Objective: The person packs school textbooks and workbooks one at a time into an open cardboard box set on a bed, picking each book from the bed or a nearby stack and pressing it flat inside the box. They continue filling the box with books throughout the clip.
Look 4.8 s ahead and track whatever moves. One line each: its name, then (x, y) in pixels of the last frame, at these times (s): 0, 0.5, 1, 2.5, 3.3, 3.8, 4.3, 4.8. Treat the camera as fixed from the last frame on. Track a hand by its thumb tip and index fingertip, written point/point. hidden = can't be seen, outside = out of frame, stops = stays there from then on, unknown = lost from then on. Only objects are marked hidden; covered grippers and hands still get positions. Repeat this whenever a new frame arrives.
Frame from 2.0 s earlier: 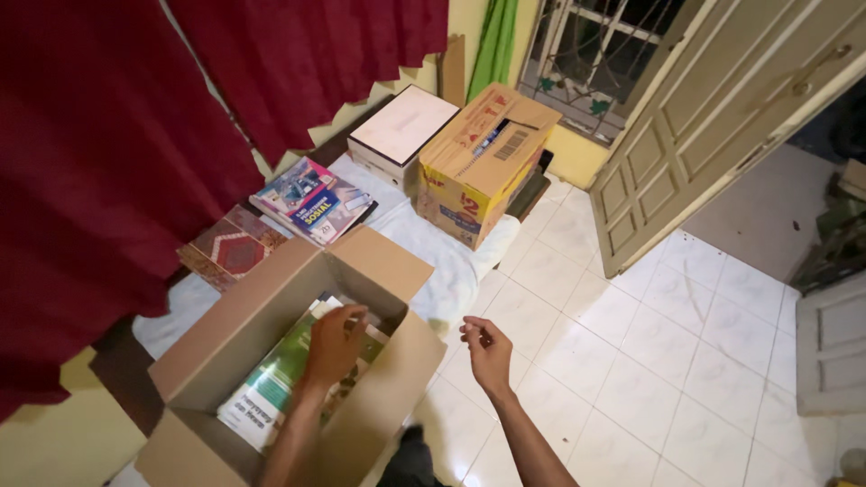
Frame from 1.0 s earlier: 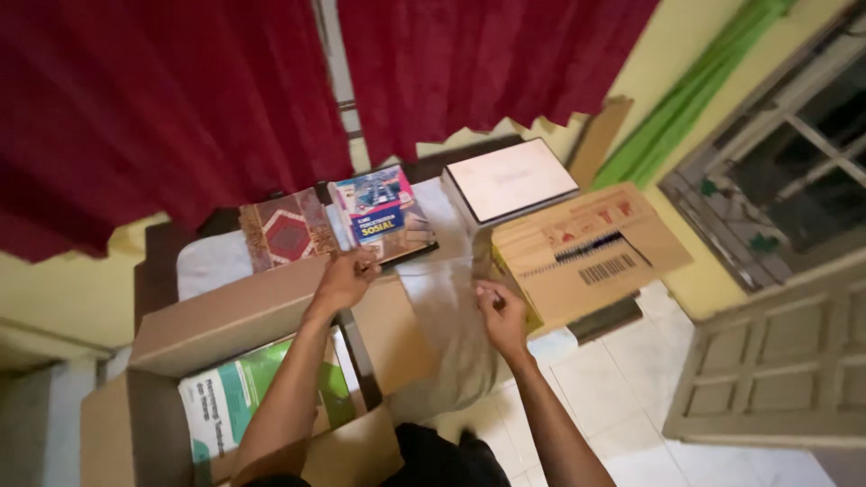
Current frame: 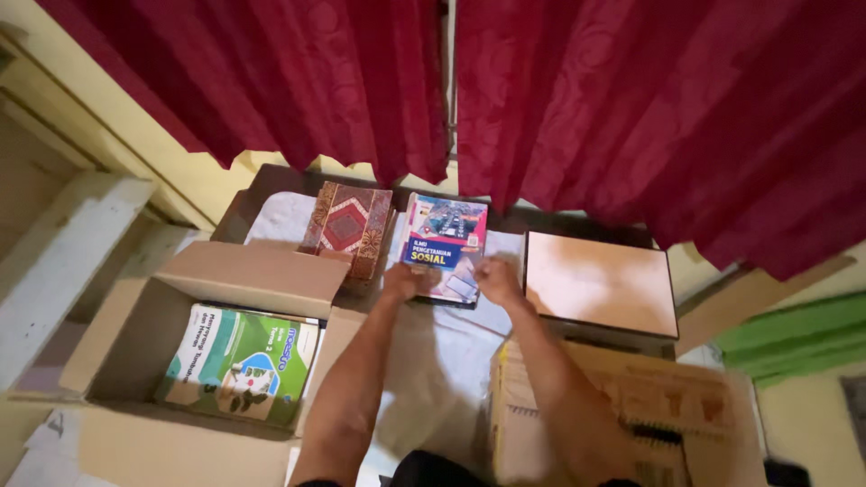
stack of textbooks with blue and pink SOSIAL cover: (442, 249) (443, 248) (445, 248) (474, 253) (458, 267) (450, 275) (446, 275) (440, 281)
left hand: (443, 272)/(423, 269) (446, 286)/(399, 269) (441, 286)/(392, 273) (437, 306)/(441, 290) (420, 276)/(416, 270) (411, 245)/(415, 251) (422, 298)/(423, 290) (410, 306)/(413, 303)
right hand: (468, 268)/(467, 266) (456, 292)/(464, 291) (459, 291)/(466, 288) (492, 277)/(491, 260) (477, 287)/(474, 271) (471, 291)/(466, 280) (474, 281)/(470, 268) (467, 268)/(464, 263)

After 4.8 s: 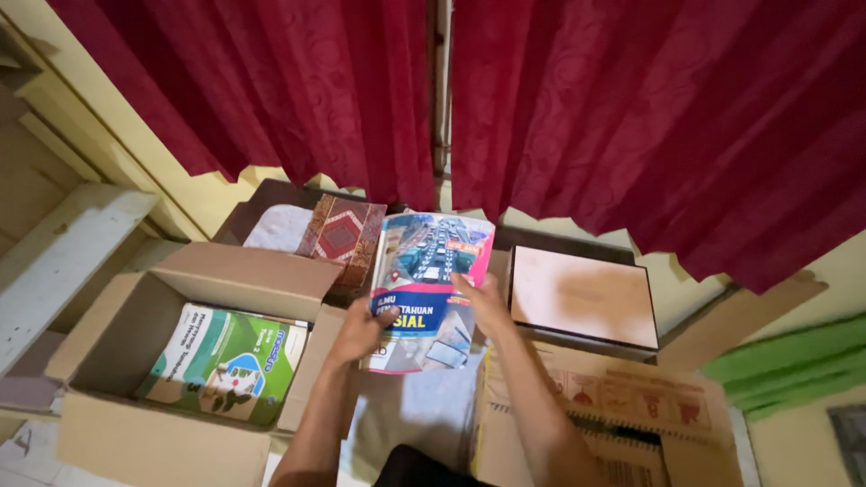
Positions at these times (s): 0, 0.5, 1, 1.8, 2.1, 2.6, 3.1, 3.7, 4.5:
stack of textbooks with blue and pink SOSIAL cover: (428, 291) (425, 284) (456, 306) outside outside outside outside (156, 419) (217, 365)
left hand: (397, 312)/(400, 310) (400, 311)/(401, 297) (405, 340)/(411, 312) (448, 479)/(477, 451) outside outside outside (63, 394)/(104, 369) (184, 314)/(208, 315)
right hand: (454, 276)/(452, 272) (460, 315)/(461, 306) (457, 351)/(477, 328) outside outside outside outside (200, 459)/(230, 446) (242, 408)/(289, 397)

